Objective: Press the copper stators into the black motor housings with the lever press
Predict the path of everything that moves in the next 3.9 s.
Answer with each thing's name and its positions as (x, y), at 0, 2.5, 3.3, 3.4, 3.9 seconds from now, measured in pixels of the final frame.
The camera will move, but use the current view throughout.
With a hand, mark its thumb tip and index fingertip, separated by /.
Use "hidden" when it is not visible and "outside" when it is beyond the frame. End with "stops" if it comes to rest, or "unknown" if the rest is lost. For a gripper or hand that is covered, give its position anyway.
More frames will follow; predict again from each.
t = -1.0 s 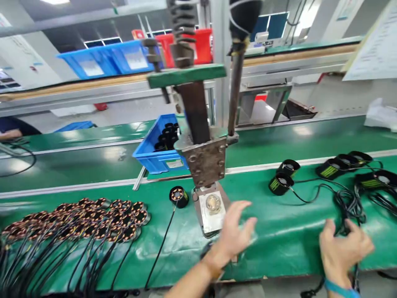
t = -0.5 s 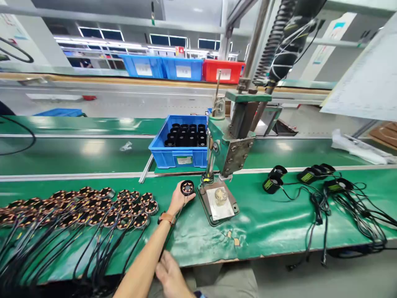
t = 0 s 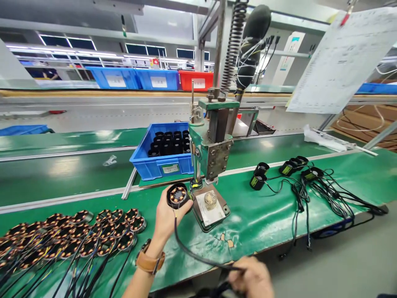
press lever with wrapped black grip: (253, 46) (274, 219) stops
black motor housing with stator and cord: (178, 196) (207, 192) stops
left hand: (191, 200)/(177, 187) (216, 196)/(206, 183) stops
right hand: (255, 259)/(235, 263) (268, 226)/(281, 213) (266, 223)/(277, 212) (267, 223)/(276, 212) (270, 224)/(279, 211)

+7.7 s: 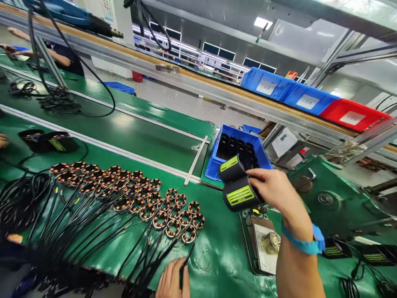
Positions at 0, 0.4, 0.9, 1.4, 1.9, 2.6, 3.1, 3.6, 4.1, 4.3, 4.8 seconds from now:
black motor housing with green label: (242, 195) (217, 216) (221, 217) (221, 217) (226, 230) (238, 254) (238, 252) (238, 255) (236, 253) (236, 254) (239, 256)
black motor housing with green label: (232, 169) (216, 197) stops
copper stator with black cord: (198, 221) (198, 221) (200, 227) (225, 210) (226, 228) (238, 250) (238, 250) (240, 255) (237, 250) (236, 252) (239, 254)
right hand: (247, 177)/(241, 173) (226, 206)/(222, 202) (202, 239)/(200, 233) (225, 220)/(224, 217) (225, 234)/(227, 225) (249, 269)/(246, 243) (246, 268)/(235, 239) (242, 280)/(244, 245) (235, 254)/(237, 234) (232, 257)/(237, 234) (198, 243)/(192, 234)

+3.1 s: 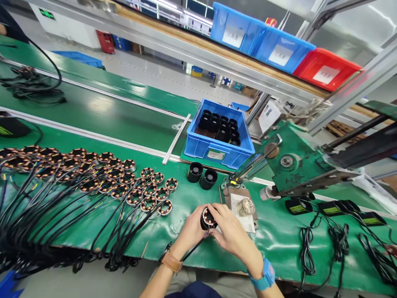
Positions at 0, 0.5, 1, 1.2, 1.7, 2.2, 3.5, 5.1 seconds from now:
copper stator with black cord: (164, 207) (164, 207) (164, 207) (164, 207) (164, 211) (183, 191) (177, 246) (205, 180)
right hand: (216, 230)/(207, 208) (211, 240)/(214, 212) (207, 221)/(211, 204) (204, 223)/(212, 204) (171, 216)/(167, 208) (180, 196)/(180, 195) (173, 257)/(175, 255) (207, 187)/(205, 186)

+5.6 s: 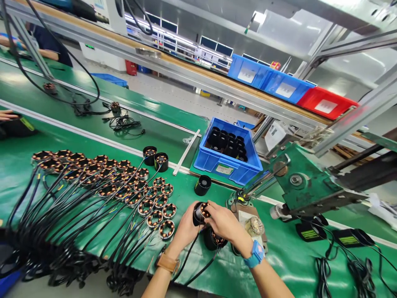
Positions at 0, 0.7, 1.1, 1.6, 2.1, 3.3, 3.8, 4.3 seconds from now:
black motor housing with green label: (202, 185) (202, 185) (202, 185) (202, 185) (202, 185) (195, 194) (202, 199) (217, 208)
copper stator with black cord: (166, 229) (166, 229) (166, 229) (166, 245) (210, 173) (194, 194) (202, 198) (219, 206)
left hand: (204, 224)/(201, 203) (202, 226)/(204, 206) (192, 232)/(197, 216) (137, 273)/(139, 263) (175, 256)/(178, 253) (194, 199)/(193, 186) unknown
right hand: (208, 219)/(204, 216) (204, 215)/(205, 203) (195, 221)/(199, 208) (161, 251)/(165, 252) (206, 179)/(210, 178) (197, 200)/(190, 189) (167, 267)/(167, 240) outside

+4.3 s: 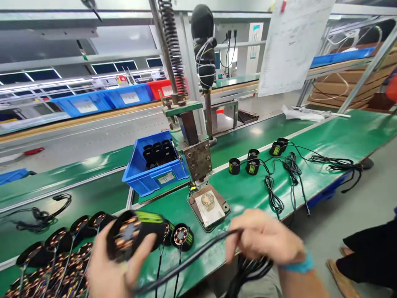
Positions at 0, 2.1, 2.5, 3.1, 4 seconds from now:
press lever with wrapped black grip: (204, 48) hidden (258, 192) (275, 178) (203, 50)
black motor housing with green label: (135, 233) (205, 193) (204, 190) (204, 190) (241, 179)
copper stator with black cord: (126, 234) (206, 192) (204, 190) (204, 189) hidden
left hand: (164, 226)/(140, 215) (213, 196)/(204, 184) (213, 192)/(203, 183) (213, 192)/(203, 186) (250, 183)/(240, 175)

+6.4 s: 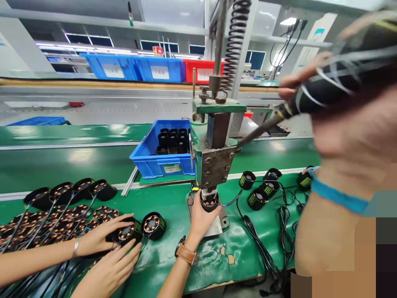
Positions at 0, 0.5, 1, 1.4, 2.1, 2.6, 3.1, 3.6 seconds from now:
press lever with wrapped black grip: (347, 73) (308, 180) (286, 242) (289, 236) (230, 31) hidden hidden hidden
black motor housing with stator and cord: (247, 180) (247, 180) (247, 180) (247, 180) (247, 180) (247, 180) (248, 174) (256, 169)
black motor housing with green label: (209, 200) (209, 201) (209, 198) (209, 198) (231, 200) (239, 188) (247, 186) (256, 179)
black motor housing with green label: (257, 199) (257, 199) (257, 199) (257, 199) (257, 199) (257, 199) (257, 199) (267, 193)
black motor housing with cord: (269, 189) (269, 189) (269, 189) (269, 189) (269, 189) (269, 189) (269, 189) (271, 178)
left hand: (143, 253)/(143, 239) (161, 249)/(156, 237) (220, 202)/(207, 189) (219, 201)/(208, 190) (240, 204)/(226, 191) (247, 190)/(234, 184) (256, 195)/(234, 174) (264, 187)/(248, 169)

